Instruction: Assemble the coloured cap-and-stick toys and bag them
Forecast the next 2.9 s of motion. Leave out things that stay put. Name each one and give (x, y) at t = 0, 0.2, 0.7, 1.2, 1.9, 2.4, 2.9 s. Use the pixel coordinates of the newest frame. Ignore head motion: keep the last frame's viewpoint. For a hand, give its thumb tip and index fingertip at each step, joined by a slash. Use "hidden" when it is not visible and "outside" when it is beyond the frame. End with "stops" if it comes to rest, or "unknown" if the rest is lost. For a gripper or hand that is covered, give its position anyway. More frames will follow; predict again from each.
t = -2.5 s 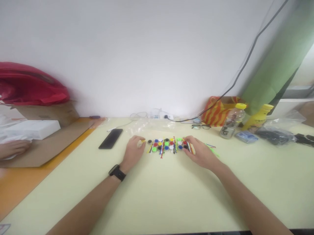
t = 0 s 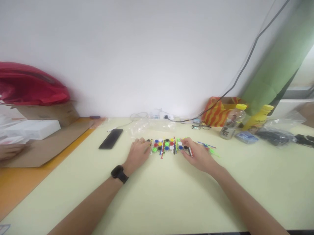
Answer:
left hand: (149, 147)/(152, 145) (148, 147)/(154, 146) (148, 148)/(153, 147) (148, 148)/(154, 147) (147, 146)/(149, 147) (145, 145)/(146, 147) (153, 147)/(154, 149)

